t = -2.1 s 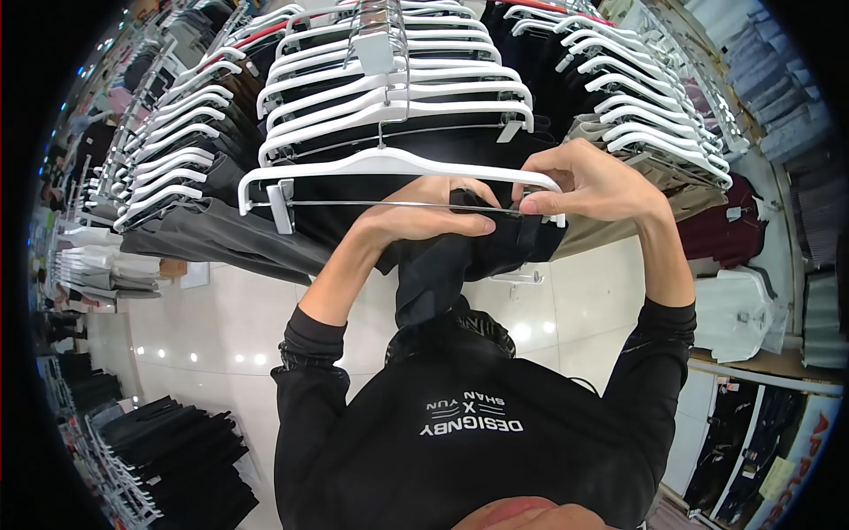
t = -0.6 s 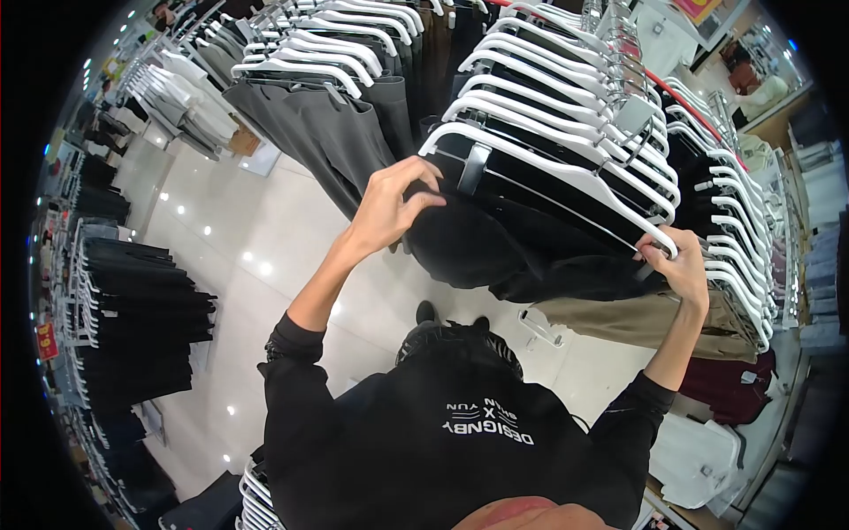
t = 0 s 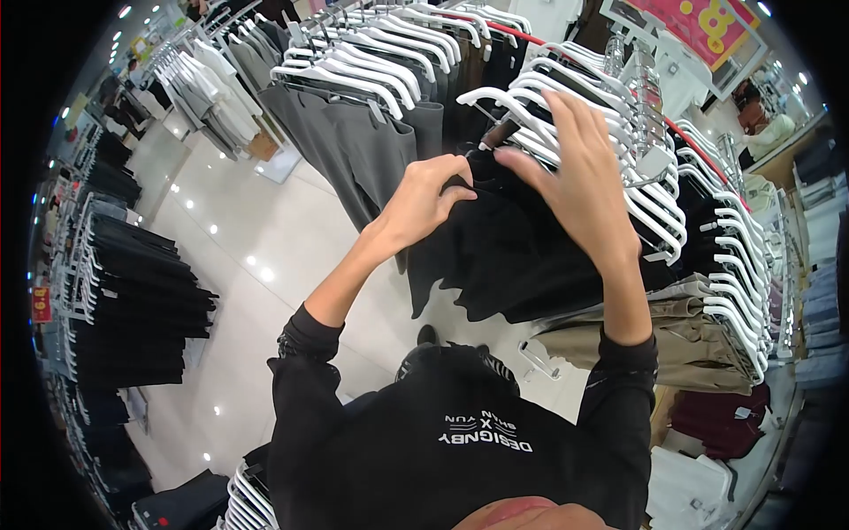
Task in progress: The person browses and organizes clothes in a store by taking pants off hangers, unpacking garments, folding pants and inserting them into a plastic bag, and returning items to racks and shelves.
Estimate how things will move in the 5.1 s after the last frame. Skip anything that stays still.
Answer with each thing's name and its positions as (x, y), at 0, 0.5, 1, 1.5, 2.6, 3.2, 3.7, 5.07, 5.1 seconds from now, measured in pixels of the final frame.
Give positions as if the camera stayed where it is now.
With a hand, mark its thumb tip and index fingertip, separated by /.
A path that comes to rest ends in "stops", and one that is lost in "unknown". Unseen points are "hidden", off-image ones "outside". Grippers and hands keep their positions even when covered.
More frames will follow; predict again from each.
black pants: (517, 252) (513, 257) (518, 266) (520, 265) (558, 295) (570, 311) (545, 265) (531, 259) (533, 259)
white clip hanger: (547, 135) (555, 182) (575, 198) (569, 199) (657, 232) (611, 216) (616, 208) (595, 201) (597, 202)
left hand: (467, 191)/(462, 180) (446, 216)/(442, 202) (466, 227)/(456, 187) (476, 217)/(461, 180) (636, 289)/(666, 271) (680, 299)/(684, 289) (549, 195)/(546, 165) (489, 174)/(476, 172) (488, 175)/(475, 173)
right hand: (513, 148)/(541, 114) (497, 184)/(503, 167) (508, 197)/(513, 186) (506, 203)/(510, 188) (634, 310)/(638, 302) (664, 309)/(660, 316) (662, 292)/(671, 281) (624, 227)/(629, 219) (625, 227)/(629, 218)

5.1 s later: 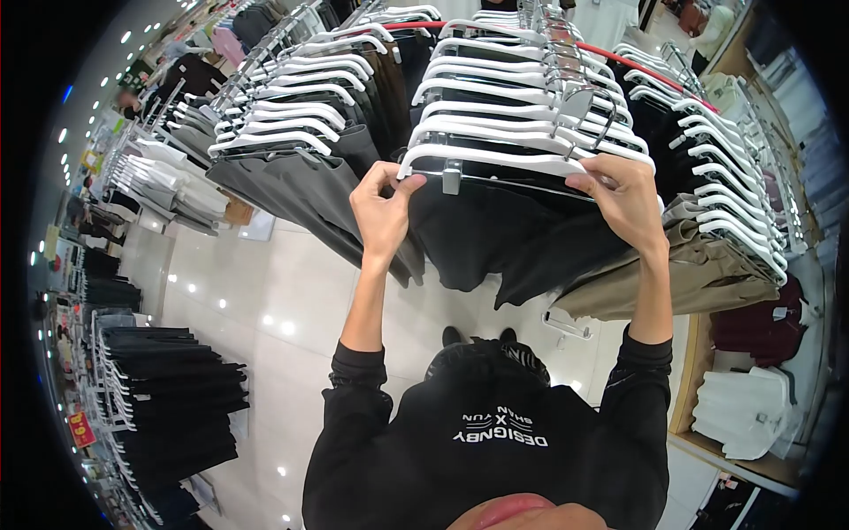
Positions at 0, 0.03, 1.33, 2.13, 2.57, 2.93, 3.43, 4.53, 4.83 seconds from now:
black pants: (511, 236) (512, 236) (514, 221) (514, 221) (514, 221) (514, 221) (514, 221) (626, 354) (659, 369)
white clip hanger: (537, 162) (540, 162) (540, 144) (540, 144) (540, 144) (540, 144) (525, 138) (696, 331) (734, 305)
left hand: (424, 176)/(412, 178) (423, 176)/(411, 179) (443, 247)/(430, 246) (444, 385)/(432, 377) (365, 416)/(355, 410) (325, 412)/(318, 407) (331, 372)/(324, 367) (515, 145)/(530, 128) (511, 153)/(526, 134)
right hand: (575, 177)/(578, 167) (575, 177)/(577, 166) (620, 229)/(623, 221) (487, 356)/(488, 346) (388, 392)/(387, 387) (314, 383)/(312, 380) (562, 169)/(573, 155) (713, 401)/(729, 398) (752, 370)/(765, 361)

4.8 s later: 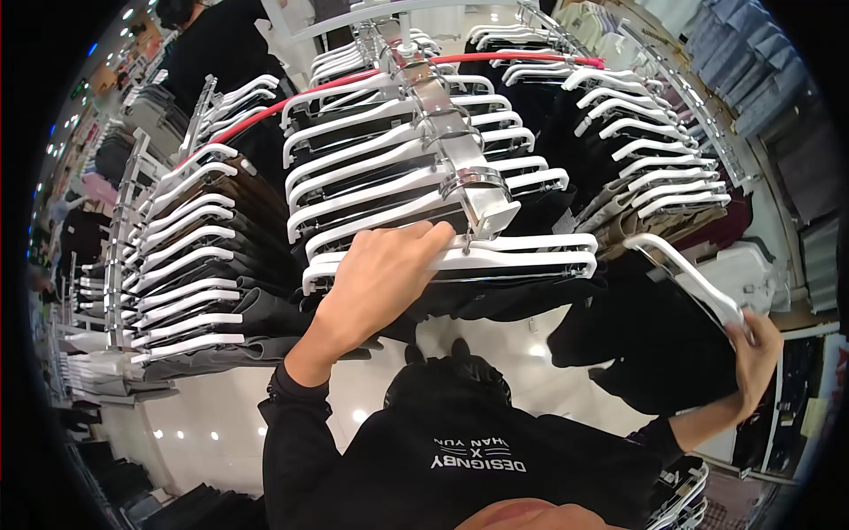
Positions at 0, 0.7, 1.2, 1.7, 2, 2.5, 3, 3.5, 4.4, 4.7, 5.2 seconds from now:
black pants: (643, 338) (519, 302) (477, 285) hidden hidden hidden hidden hidden hidden hidden hidden
white clip hanger: (700, 285) (516, 205) (438, 214) (449, 222) (449, 222) hidden hidden hidden hidden hidden hidden
left hand: (427, 265)/(435, 241) (429, 266)/(436, 255) (435, 258)/(436, 247) (439, 248)/(441, 237) (430, 244)/(427, 238) (406, 421)/(398, 413) (346, 514)/(343, 516) outside outside outside outside
right hand: (735, 328)/(745, 316) (544, 215)/(546, 190) (489, 210)/(475, 196) (511, 259)/(511, 248) (505, 259)/(503, 246) (445, 432)/(424, 424) (327, 520)/(320, 515) outside outside outside outside

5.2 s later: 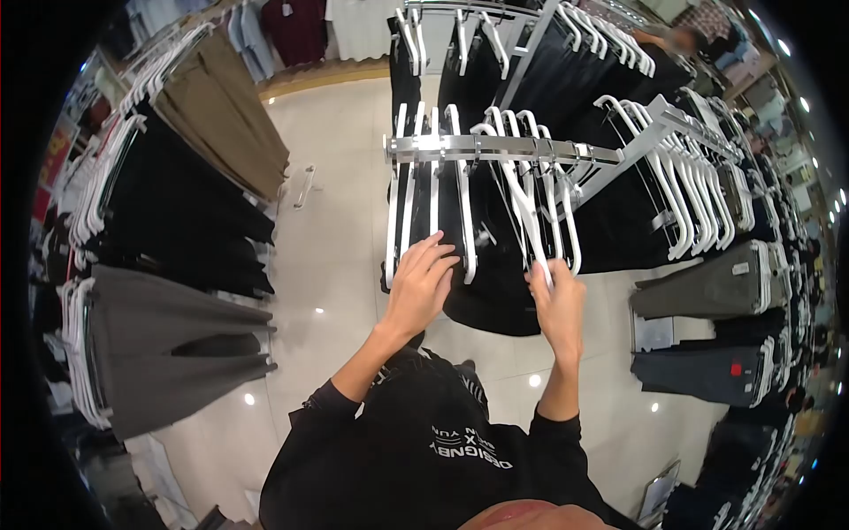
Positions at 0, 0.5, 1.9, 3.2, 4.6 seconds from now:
black tagged pants on white hanger: (511, 258) (601, 356) (460, 427) (460, 346) (553, 363)
left hand: (447, 272)/(453, 261) (549, 323)/(518, 284) (435, 486)/(428, 463) (394, 372)/(387, 363) (440, 376)/(438, 375)
right hand: (536, 265)/(539, 276) (659, 355)/(662, 353) (542, 451)/(543, 442) (582, 293)/(576, 304) (586, 373)/(584, 373)

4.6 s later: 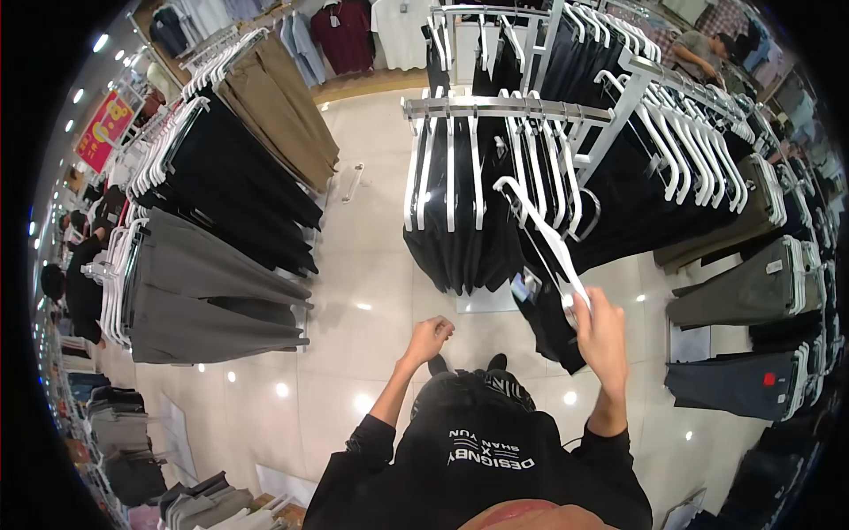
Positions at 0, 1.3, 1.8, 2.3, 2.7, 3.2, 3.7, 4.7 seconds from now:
left hand: (451, 327)/(450, 328) (427, 367)/(424, 366) (393, 388)/(396, 387) (291, 429)/(299, 428) (273, 460)/(276, 462) (238, 446)/(242, 447) (145, 384)/(142, 379) (120, 360)/(112, 350)
right hand: (579, 297)/(579, 302) (469, 335)/(480, 327) (399, 348)/(397, 346) (266, 390)/(269, 391) (174, 394)/(176, 392) (110, 353)/(102, 347) (114, 339)/(107, 338) (108, 341)/(97, 328)

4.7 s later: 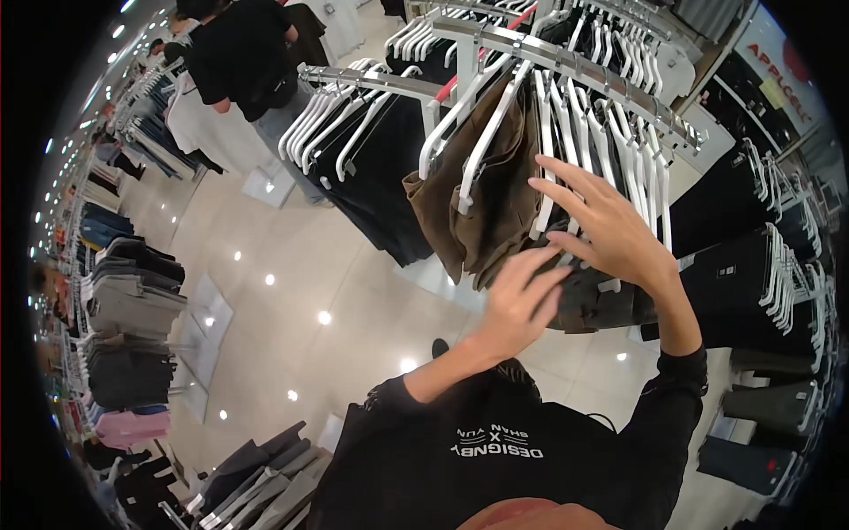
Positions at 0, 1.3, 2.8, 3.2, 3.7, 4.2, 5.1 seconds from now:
brown pants on white hanger: (494, 192) (513, 195) (429, 396) (462, 310) (476, 326) (426, 362) (474, 343)
left hand: (555, 295)/(566, 267) (528, 116)/(519, 126) (325, 409)/(320, 374) (431, 369)/(429, 337) (428, 389)/(431, 362) (401, 378)/(403, 365) (418, 374)/(418, 379)
right hand: (557, 238)/(537, 180) (579, 251)/(570, 223) (515, 336)/(522, 324) (666, 297)/(657, 317) (673, 254)/(664, 278) (536, 422)/(536, 416) (573, 361)/(568, 369)

